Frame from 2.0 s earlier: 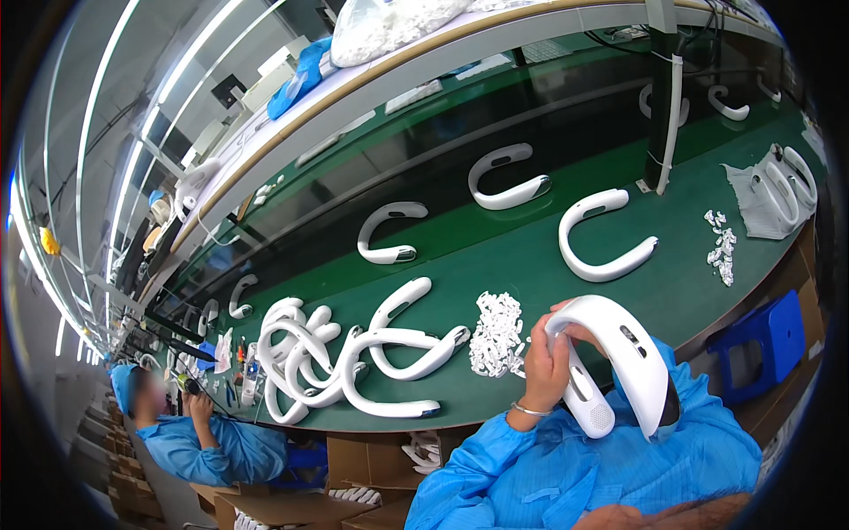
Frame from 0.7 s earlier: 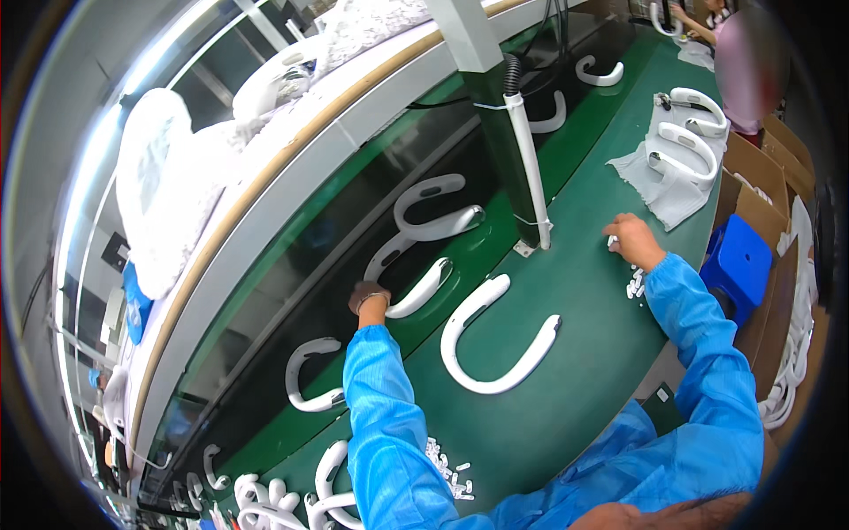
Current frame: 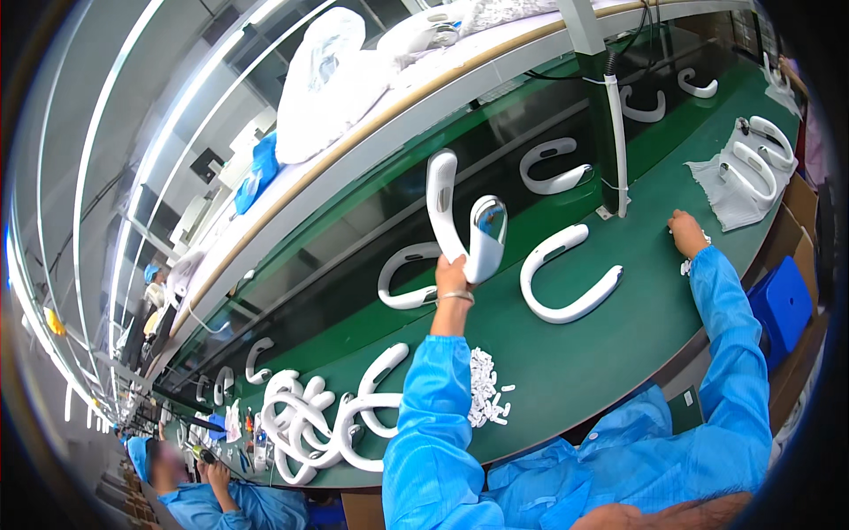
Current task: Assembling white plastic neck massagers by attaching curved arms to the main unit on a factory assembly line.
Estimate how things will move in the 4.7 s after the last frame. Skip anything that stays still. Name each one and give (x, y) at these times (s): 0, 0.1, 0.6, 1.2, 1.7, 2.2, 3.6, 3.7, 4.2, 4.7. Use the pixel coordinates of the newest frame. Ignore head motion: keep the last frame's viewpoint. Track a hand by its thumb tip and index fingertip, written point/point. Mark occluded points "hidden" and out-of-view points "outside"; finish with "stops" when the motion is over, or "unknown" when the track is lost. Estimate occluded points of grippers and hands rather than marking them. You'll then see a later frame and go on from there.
white U-shaped neck massager: (462, 236) (466, 249) (523, 338) (593, 365) (577, 383) (594, 391) (496, 357) (484, 358) (434, 341) (417, 380)
white U-shaped neck massager: (402, 277) (402, 277) (402, 277) (402, 277) (402, 277) (402, 277) (402, 277) (468, 230) (466, 296) (505, 301)
small white plastic cap: (670, 231) (669, 231) (664, 232) (590, 343) (585, 359) hidden hidden hidden hidden hidden
left hand: (463, 254)/(461, 248) (476, 264)/(479, 259) (541, 353)/(546, 345) (589, 361)/(586, 346) (581, 372)/(569, 346) (584, 377)/(573, 349) (521, 364)/(528, 358) (516, 366)/(518, 358) (482, 369)/(492, 358) (459, 389)/(470, 381)
right hand: (679, 234)/(675, 232) (680, 237)/(676, 236) (673, 237)/(672, 233) (600, 352)/(599, 347) (589, 372)/(585, 360) (585, 371)/(581, 364) (511, 281)/(511, 262) (515, 263)/(503, 230) (539, 312)/(524, 311) (517, 396)/(520, 385)

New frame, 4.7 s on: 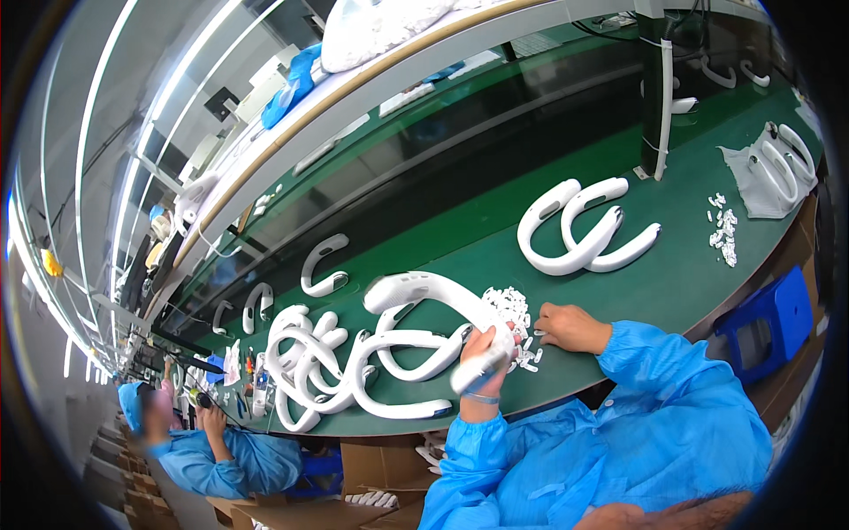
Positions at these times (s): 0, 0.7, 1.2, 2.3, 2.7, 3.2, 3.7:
white U-shaped neck massager: (458, 311) (543, 331) (575, 329) (601, 322) (614, 326) (611, 339) (546, 153)
left hand: (490, 331)/(500, 324) (550, 331)/(543, 317) (573, 330)/(567, 318) (582, 339)/(576, 315) (580, 336)/(570, 312) (577, 336)/(571, 319) (477, 208)/(466, 209)
right hand: (545, 344)/(550, 333) (573, 324)/(570, 316) (588, 323)/(576, 310) (582, 326)/(578, 305) (589, 340)/(592, 310) (576, 342)/(576, 327) (569, 170)/(564, 175)

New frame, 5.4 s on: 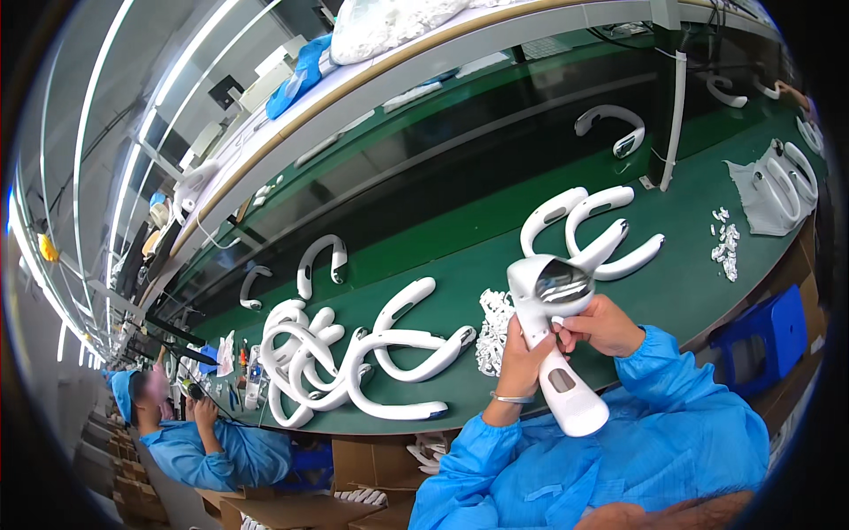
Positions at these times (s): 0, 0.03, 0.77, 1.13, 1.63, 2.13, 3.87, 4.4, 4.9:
white U-shaped neck massager: (547, 329) (550, 330) (567, 335) (590, 340) (636, 317) (651, 269) (641, 347) (634, 349) (623, 350)
small white plastic cap: hidden hidden hidden hidden hidden (704, 227) hidden (594, 342) (597, 340)
left hand: (554, 338)/(540, 313) (554, 338)/(540, 313) (564, 348)/(549, 321) (561, 344)/(547, 319) (580, 338)/(573, 322) (616, 308)/(612, 298) (594, 338)/(594, 315) (582, 337)/(592, 318) (582, 336)/(594, 326)
right hand: (567, 327)/(553, 322) (567, 326)/(554, 320) (565, 342)/(562, 334) (574, 344)/(571, 329) (588, 329)/(581, 326) (706, 237)/(707, 227) (613, 337)/(610, 312) (604, 354)/(601, 345) (608, 347)/(605, 331)

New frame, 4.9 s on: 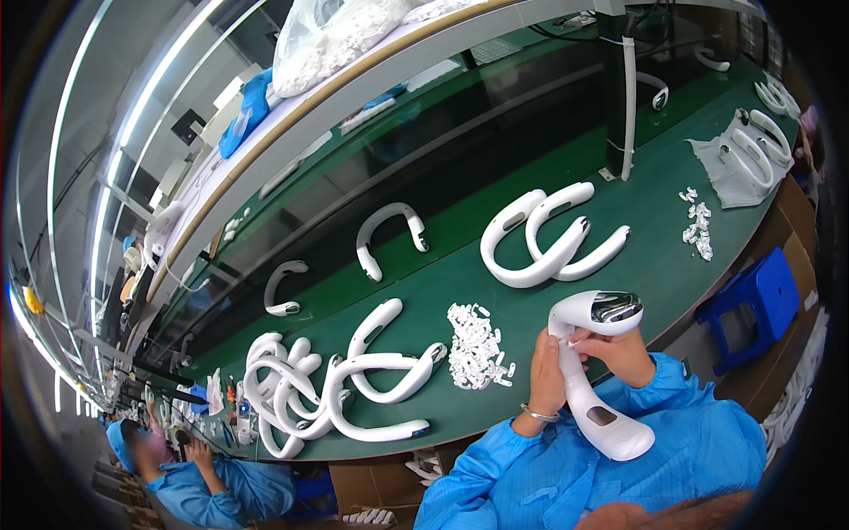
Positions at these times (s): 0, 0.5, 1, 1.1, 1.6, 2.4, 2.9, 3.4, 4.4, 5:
white U-shaped neck massager: (584, 360) (594, 369) (606, 370) (606, 371) (591, 357) (530, 83) (606, 108) stops
white U-shaped neck massager: (390, 232) (390, 232) (390, 232) (390, 232) (390, 232) (390, 232) (488, 109) (516, 207) (602, 335) (611, 359)
small white plastic cap: hidden hidden hidden hidden hidden hidden (657, 204) (568, 254) (562, 326) hidden
left hand: (553, 341)/(565, 329) (561, 346)/(564, 328) (576, 351)/(570, 325) (579, 352)/(573, 326) (578, 327)/(578, 306) (488, 162)/(485, 169) (421, 195)/(416, 182) (501, 260)/(514, 260) (573, 334)/(561, 309) (582, 343)/(579, 323)
right hand: (580, 350)/(575, 333) (582, 336)/(577, 320) (590, 351)/(583, 328) (590, 354)/(584, 334) (586, 326)/(579, 306) (681, 200)/(681, 200) (662, 200)/(658, 197) (578, 248)/(571, 244) (574, 324)/(570, 296) (590, 352)/(586, 325)

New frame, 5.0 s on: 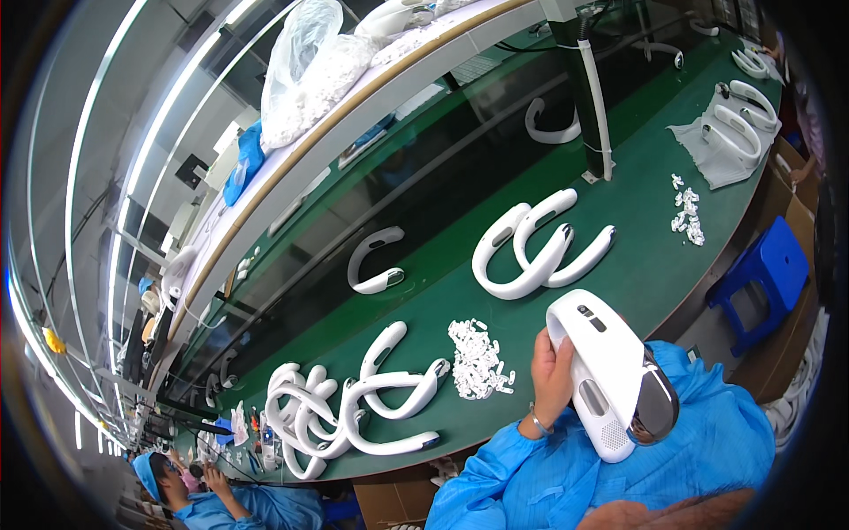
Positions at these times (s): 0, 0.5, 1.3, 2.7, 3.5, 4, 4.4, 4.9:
white U-shaped neck massager: (600, 358) (562, 365) (537, 359) (590, 341) (597, 328) (534, 337) (566, 328) (557, 280)
left hand: (570, 345)/(567, 327) (564, 359)/(567, 349) (558, 347)/(560, 333) (578, 338)/(587, 326) (588, 327)/(592, 315) (558, 333)/(561, 327) (566, 308)/(579, 317) (577, 292)/(580, 288)
right hand: (576, 353)/(571, 329) (572, 344)/(561, 314) (565, 344)/(555, 319) (587, 335)/(577, 322) (598, 314)/(586, 307) (564, 321)/(560, 315) (683, 185)/(681, 180) (644, 210)/(643, 206)

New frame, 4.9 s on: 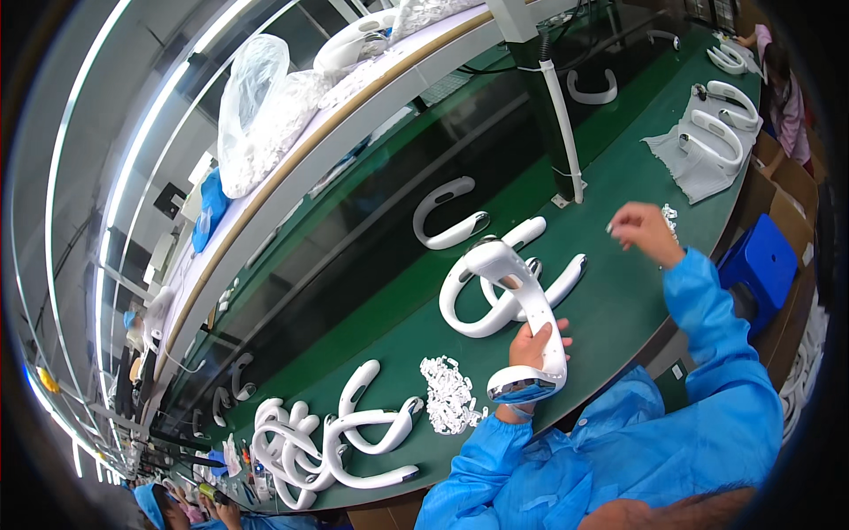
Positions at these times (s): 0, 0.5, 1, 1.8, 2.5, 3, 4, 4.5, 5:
white U-shaped neck massager: (528, 315) (554, 362) (568, 368) (464, 428) (470, 409) (457, 426) (475, 408) (482, 405) (458, 382)
small white plastic cap: (610, 228) (543, 333) hidden hidden hidden hidden hidden hidden hidden
left hand: (548, 327)/(552, 321) (551, 343)/(543, 326) (551, 353)/(543, 333) (479, 421)/(490, 415) (483, 424)/(481, 407) (461, 436)/(460, 419) (489, 409)/(494, 397) (491, 408)/(496, 394) (486, 390)/(507, 379)
right hand: (619, 237)/(618, 233) (558, 335)/(551, 331) (553, 349)/(550, 322) (523, 353)/(514, 347) (515, 377)/(510, 367) (480, 414)/(473, 411) (502, 400)/(494, 392) (510, 394)/(503, 387) (522, 374)/(514, 372)

